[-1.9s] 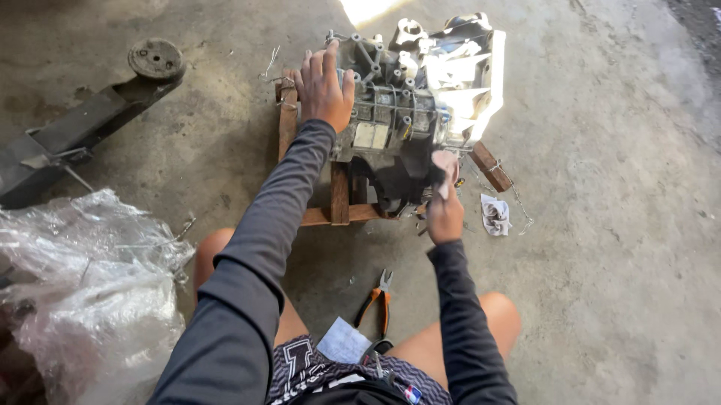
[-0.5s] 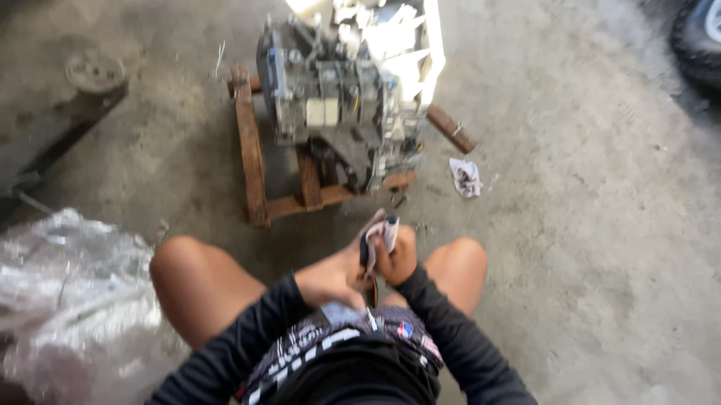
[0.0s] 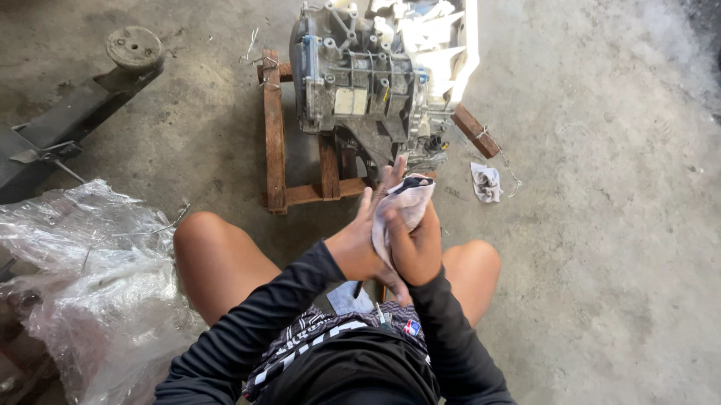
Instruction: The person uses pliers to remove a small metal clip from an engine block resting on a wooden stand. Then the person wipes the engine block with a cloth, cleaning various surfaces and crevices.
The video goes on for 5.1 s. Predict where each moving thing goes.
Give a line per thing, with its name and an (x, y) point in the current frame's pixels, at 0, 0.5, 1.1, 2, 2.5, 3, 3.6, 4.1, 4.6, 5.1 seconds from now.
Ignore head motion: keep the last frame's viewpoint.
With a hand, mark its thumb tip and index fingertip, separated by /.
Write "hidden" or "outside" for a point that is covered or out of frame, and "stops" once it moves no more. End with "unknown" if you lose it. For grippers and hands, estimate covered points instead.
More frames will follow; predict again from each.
navy and pale pink cloth: (403, 211) (476, 192) (417, 229) (387, 225) (359, 241) (446, 217) (438, 127) (396, 130) (455, 165) (398, 68)
left hand: (401, 303)/(413, 176) (373, 181)/(350, 137) (415, 251)/(412, 167) (382, 306)/(400, 208) (368, 248)/(363, 247) (343, 50)/(325, 29) (339, 38)/(317, 16) (330, 42)/(316, 21) stops
right hand: (419, 205)/(410, 186) (528, 200)/(501, 158) (440, 201)/(428, 203) (388, 223)/(385, 198) (417, 223)/(376, 212) (452, 217)/(451, 207) (446, 131)/(449, 125) (386, 144)/(390, 127) (456, 163)/(460, 162) (391, 95)/(393, 76)

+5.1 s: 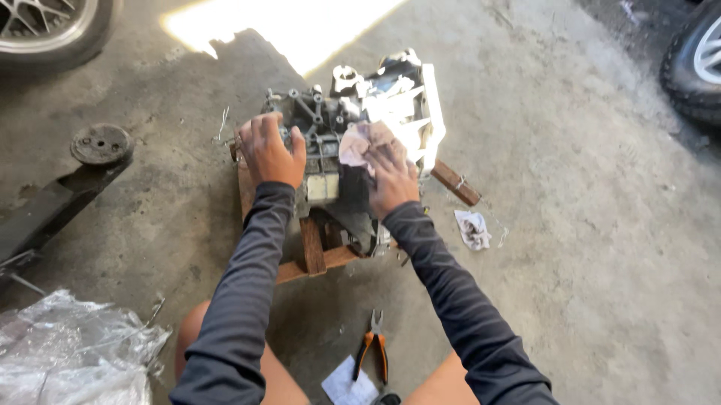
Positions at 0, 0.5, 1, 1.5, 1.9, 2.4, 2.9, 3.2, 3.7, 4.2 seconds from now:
navy and pale pink cloth: (367, 144) (367, 141) (369, 135) (363, 134) (366, 241) (314, 279) (229, 198) (277, 165) (252, 158) (265, 128)
left hand: (295, 131)/(280, 117) (293, 134)/(281, 120) (294, 133)/(282, 119) (295, 131)/(284, 120) (330, 231)/(320, 218) (327, 314)/(305, 288) (243, 201)/(239, 189) (273, 148)/(270, 137) (259, 142)/(270, 138) (263, 119)/(268, 107)
right hand: (364, 171)/(364, 152) (363, 168)/(362, 144) (365, 155)/(362, 144) (359, 153)/(358, 142) (366, 256)/(363, 249) (325, 290)/(307, 283) (388, 160)/(410, 147) (380, 169)/(403, 156) stops

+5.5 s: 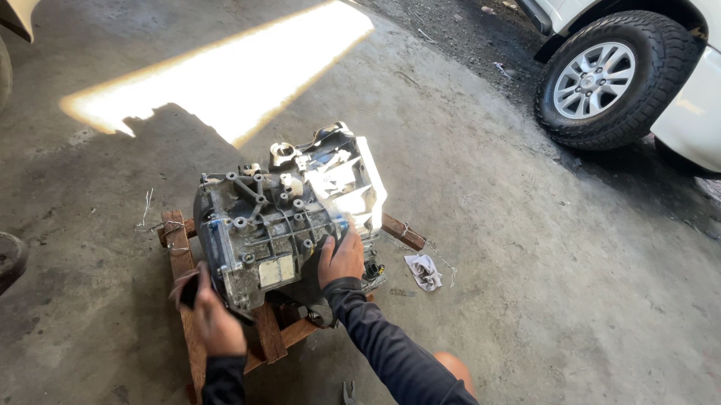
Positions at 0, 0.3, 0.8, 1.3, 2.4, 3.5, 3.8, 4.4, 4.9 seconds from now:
navy and pale pink cloth: (191, 290) (221, 309) (171, 300) (195, 221) (194, 181) (263, 384) (363, 355) (374, 356) (377, 249)
left hand: (207, 300)/(205, 275) (207, 286)/(202, 267) (173, 299)/(184, 289) (186, 229)/(194, 204) (190, 173)/(200, 173) (237, 360)/(247, 351) (367, 399)/(358, 364) (311, 348)/(313, 331) (268, 216)/(230, 191)
right hand: (331, 238)/(353, 221) (330, 239)/(353, 220) (329, 238)/(351, 221) (329, 239)/(350, 221) (329, 240)/(350, 223) (330, 248)/(356, 226) (364, 360)/(350, 346) (386, 339)/(369, 329) (370, 256)/(372, 247)

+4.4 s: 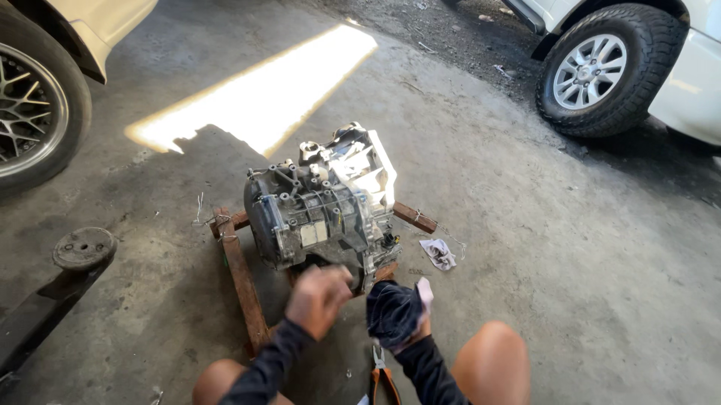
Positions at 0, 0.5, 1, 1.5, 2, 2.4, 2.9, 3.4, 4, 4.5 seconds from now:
navy and pale pink cloth: (397, 311) (393, 225) (378, 218) (380, 206) (388, 220) (378, 197) (381, 215) (374, 216) (383, 195) (436, 173)
left hand: (345, 292)/(346, 280) (303, 199)/(272, 181) (301, 204)/(278, 187) (299, 205)/(279, 191) (297, 205)/(281, 194) (294, 207)/(279, 198) stops
right hand: (406, 295)/(391, 291) (388, 231)/(389, 225) (370, 227)/(376, 217) (377, 212)/(380, 204) (387, 219)/(386, 211) (373, 209)/(375, 198) (380, 215)/(376, 210) (376, 222)/(374, 215) (379, 205)/(377, 193) (446, 179)/(451, 170)

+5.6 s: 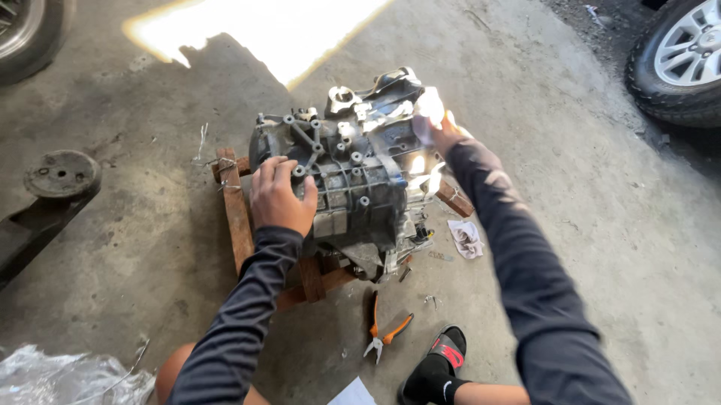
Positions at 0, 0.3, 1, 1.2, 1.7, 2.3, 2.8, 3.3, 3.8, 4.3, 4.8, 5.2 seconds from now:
navy and pale pink cloth: (428, 115) (459, 94) (349, 110) (346, 111) (358, 118) (353, 133) (324, 91) (309, 118) (332, 89) (337, 127) (325, 140) (312, 144)
left hand: (309, 179)/(295, 165) (310, 179)/(296, 164) (310, 178)/(295, 165) (309, 178)/(295, 164) (308, 178)/(294, 162) (306, 173)/(295, 160) (305, 174)/(295, 159) (303, 173)/(293, 158) (305, 175)/(295, 163) (304, 170)/(295, 160) (306, 170)/(296, 159) (303, 164)/(295, 160)
right hand: (420, 133)/(425, 133) (449, 111)/(452, 113) (356, 116)/(349, 105) (355, 118)/(350, 109) (361, 129)/(350, 111) (360, 140)/(363, 142) (326, 106)/(319, 91) (315, 132)/(308, 119) (338, 118)/(339, 106) (346, 137)/(350, 133) (329, 153)/(322, 123) (324, 152)/(328, 145)

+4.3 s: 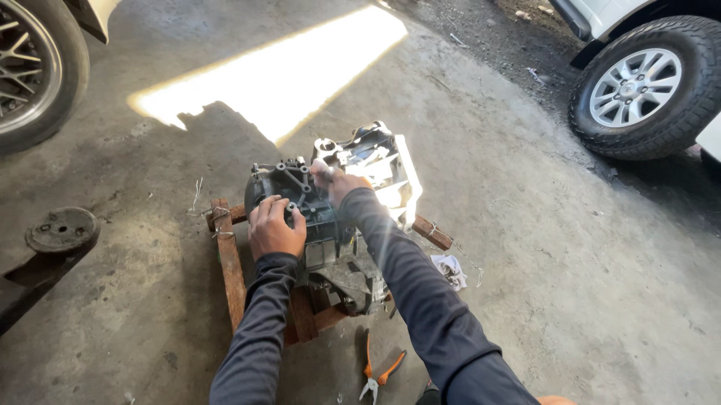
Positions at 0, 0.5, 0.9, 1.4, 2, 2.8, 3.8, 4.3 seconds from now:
navy and pale pink cloth: (322, 173) (312, 185) (300, 190) (326, 153) (292, 185) (375, 209) (380, 178) (367, 244)
left hand: (295, 210)/(287, 202) (297, 209)/(288, 201) (294, 205)/(287, 202) (290, 205)/(276, 195) (287, 206)/(271, 197) (287, 210)/(279, 207) stops
right hand: (331, 182)/(334, 179) (316, 196)/(309, 171) (312, 196)/(315, 190) (318, 159)/(308, 157) (302, 194)/(303, 190) (387, 210)/(390, 214) (366, 186)/(362, 188) (366, 255)/(368, 235)

